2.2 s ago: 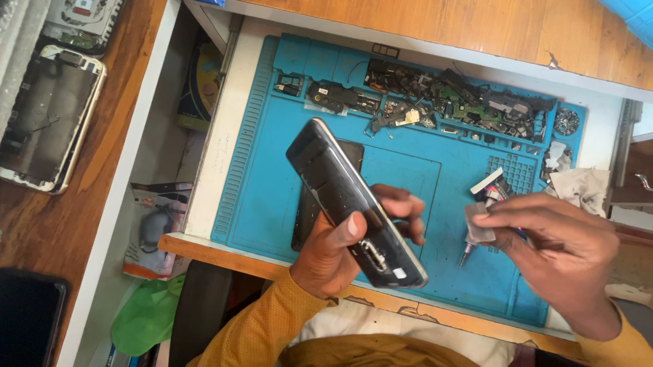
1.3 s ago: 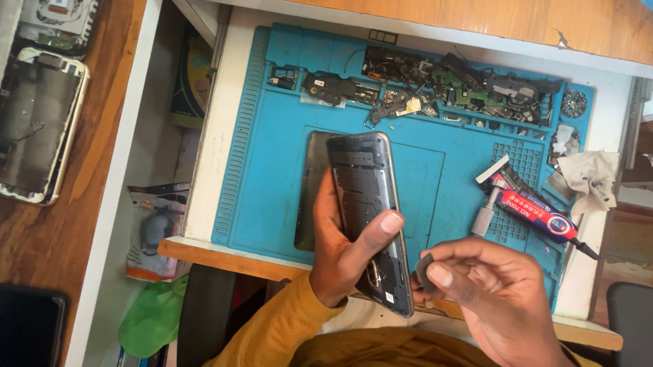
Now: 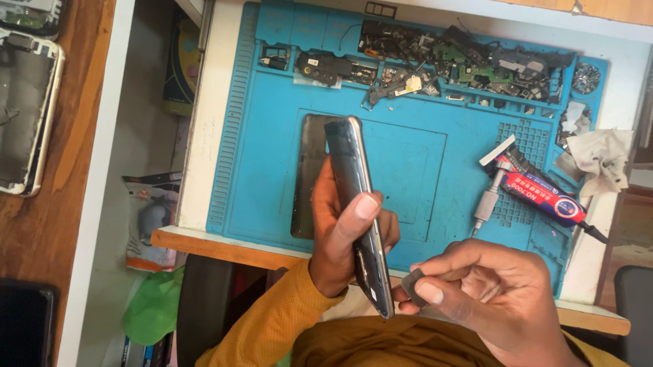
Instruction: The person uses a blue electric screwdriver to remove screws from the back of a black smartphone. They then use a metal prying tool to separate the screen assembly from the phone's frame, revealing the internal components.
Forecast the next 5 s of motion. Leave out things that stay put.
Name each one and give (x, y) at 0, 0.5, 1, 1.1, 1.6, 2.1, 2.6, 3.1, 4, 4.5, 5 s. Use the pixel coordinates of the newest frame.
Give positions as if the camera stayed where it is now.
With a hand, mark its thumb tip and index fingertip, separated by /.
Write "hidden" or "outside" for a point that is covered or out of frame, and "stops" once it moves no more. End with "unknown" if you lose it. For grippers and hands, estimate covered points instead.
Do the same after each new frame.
black smartphone: (359, 216) (371, 216) (368, 213) (366, 211) (372, 218) (384, 228) (364, 217) (382, 228) (396, 242) (457, 152) (458, 154)
small flat metal prying tool: (414, 286) (413, 276) (420, 274) (421, 269) (422, 277) (411, 284) (429, 257) (422, 235) hidden hidden hidden
left hand: (373, 196)/(363, 142) (389, 196)/(382, 161) (398, 202)/(373, 159) (403, 203)/(370, 158) (408, 217)/(374, 159) (406, 217)/(397, 163) (363, 182)/(380, 165) (370, 183)/(400, 188) (350, 178)/(422, 196) (402, 195)/(404, 184) (398, 200)/(396, 186)
right hand: (434, 290)/(425, 276) (431, 275)/(421, 264) (436, 279)/(432, 263) (435, 275)/(437, 259) (435, 280)/(430, 267) (424, 283)/(415, 271) (444, 254)/(429, 243) (437, 243)/(424, 224) (410, 291)/(387, 257) (449, 205)/(447, 167) (436, 210)/(439, 176)

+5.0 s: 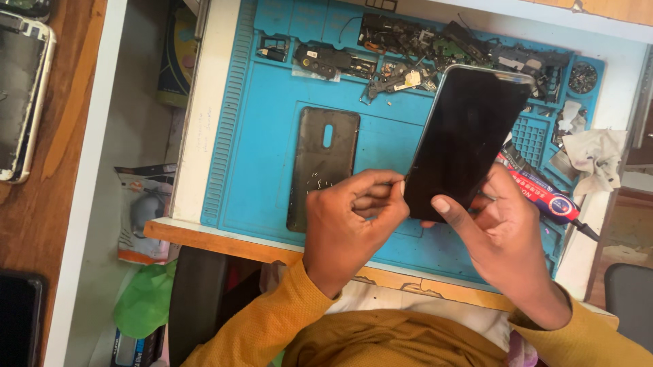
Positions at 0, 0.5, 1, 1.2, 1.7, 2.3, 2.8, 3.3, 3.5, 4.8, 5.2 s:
black smartphone: (465, 145) (470, 140) (458, 146) (461, 145) (461, 147) (411, 184) (351, 165) (357, 182) (358, 176) (362, 185) (362, 184)
small flat metal prying tool: hidden hidden hidden hidden hidden hidden (423, 207) (434, 232) (426, 236) (423, 241) (424, 242)
left hand: (402, 191)/(399, 177) (399, 180)/(398, 168) (398, 179)/(406, 163) (379, 165)/(390, 153) (329, 166)/(331, 156) (411, 205)/(382, 125) (348, 166)/(344, 127) (396, 200)/(351, 124) (393, 205)/(335, 121) (399, 204)/(350, 131) (399, 203)/(346, 127)
right hand: (440, 202)/(444, 168) (444, 198)/(448, 163) (449, 201)/(445, 164) (453, 193)/(450, 162) (462, 189)/(457, 161) (424, 267)/(422, 207) (431, 216)/(428, 195) (450, 239)/(431, 223) (444, 243)/(430, 223) (435, 252)/(433, 232) (436, 252)/(433, 231)

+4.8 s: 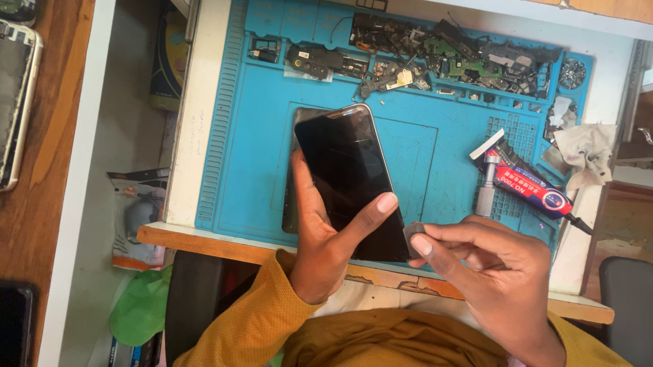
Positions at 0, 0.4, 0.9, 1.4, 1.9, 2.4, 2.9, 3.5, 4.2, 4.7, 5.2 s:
black smartphone: (352, 183) (351, 182) (351, 185) (341, 194) (333, 200) (340, 201) (347, 199) (341, 188) (380, 217) (387, 226) (391, 232)
small flat metal prying tool: (414, 239) (415, 239) (417, 237) (412, 232) (402, 233) (406, 235) (404, 249) (420, 258) (429, 241) (436, 236) (443, 245)
left hand: (388, 202)/(338, 129) (388, 200)/(334, 126) (394, 205)/(329, 132) (385, 214)/(305, 156) (384, 220)/(299, 173) (391, 222)/(302, 163) (375, 207)/(337, 144) (355, 173)/(339, 141) (404, 212)/(383, 161) (419, 233)/(390, 200) (441, 265)/(401, 172)
right hand: (427, 249)/(424, 229) (428, 249)/(424, 228) (426, 247)/(426, 227) (418, 243)/(423, 224) (407, 246)/(415, 230) (416, 244)/(420, 225) (418, 262)/(410, 244) (431, 266)/(439, 251) (442, 244)/(445, 231) (436, 240)/(451, 234) (455, 247)/(449, 233)

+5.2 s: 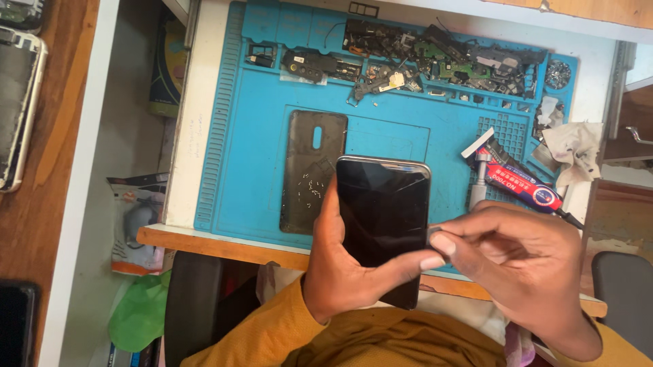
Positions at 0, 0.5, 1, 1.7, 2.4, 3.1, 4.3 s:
black smartphone: (384, 226) (393, 226) (401, 230) (401, 235) (402, 236) (406, 237) (412, 242)
small flat metal prying tool: (436, 240) (468, 209) (458, 218) (454, 221) (455, 222) (459, 246) (480, 224)
left hand: (433, 256)/(392, 169) (430, 249)/(401, 171) (432, 244)/(402, 183) (430, 252)/(396, 206) (438, 261)/(413, 188) (440, 274)/(404, 197) (433, 283)/(400, 214)
right hand: (447, 241)/(441, 228) (482, 212)/(483, 195) (470, 219)/(478, 207) (459, 222)/(467, 210) (467, 224)/(464, 214) (474, 246)/(481, 234) (495, 242)/(493, 212)

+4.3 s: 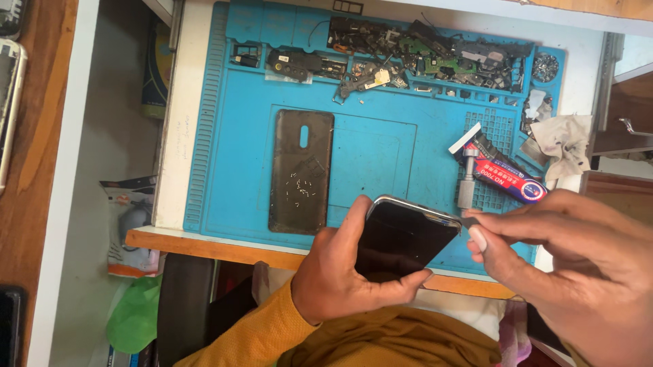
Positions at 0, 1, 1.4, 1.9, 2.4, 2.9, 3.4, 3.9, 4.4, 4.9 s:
black smartphone: (402, 243) (412, 259) (415, 261) (440, 173) (320, 198) (327, 198) (317, 198) (306, 202) (308, 210) (316, 197)
small flat metal prying tool: (469, 223) (488, 233) (478, 213) (458, 224) (435, 237) (409, 251) (407, 243) (399, 230) (395, 224) (401, 227)
left hand: (423, 283)/(390, 215) (429, 310)/(403, 224) (432, 332)/(415, 181) (352, 245)/(349, 140) (328, 201)/(310, 168) (339, 199)/(316, 160) (344, 206)/(298, 164) (348, 217)/(276, 171) (357, 221)/(287, 185) (367, 226)/(296, 162)
right hand: (485, 242)/(482, 212) (508, 227)/(495, 214) (455, 270)/(452, 226) (475, 227)/(490, 187) (422, 225)/(429, 214) (429, 255)/(423, 234) (422, 249)/(428, 231) (410, 247)/(413, 227) (405, 238)/(407, 219) (413, 238)/(415, 219)

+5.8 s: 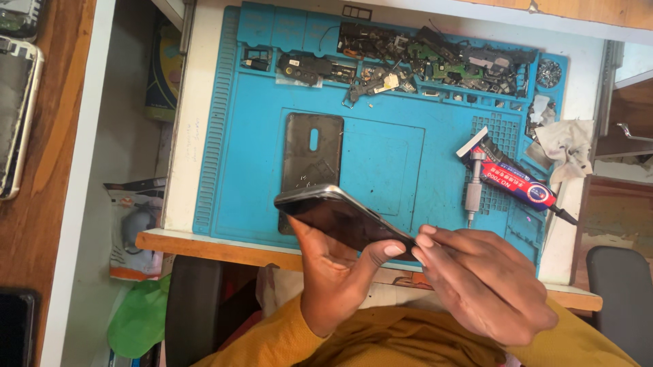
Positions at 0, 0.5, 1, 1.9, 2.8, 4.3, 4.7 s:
black smartphone: (343, 220) (356, 216) (358, 212) (383, 186) (387, 192) (395, 198) (397, 199)
small flat metal prying tool: (413, 242) (416, 235) (412, 231) (437, 186) (435, 155) hidden hidden
left hand: (390, 242)/(324, 179) (394, 246)/(334, 172) (435, 266)/(332, 166) (418, 228)/(343, 111) (419, 238)/(378, 135) (399, 254)/(363, 121) (400, 252)/(365, 120)
right hand: (414, 243)/(428, 230) (427, 239)/(434, 223) (428, 237)/(434, 219) (449, 193)/(448, 173) (432, 163)/(452, 162) (428, 174)/(418, 144) (422, 188)/(415, 157)

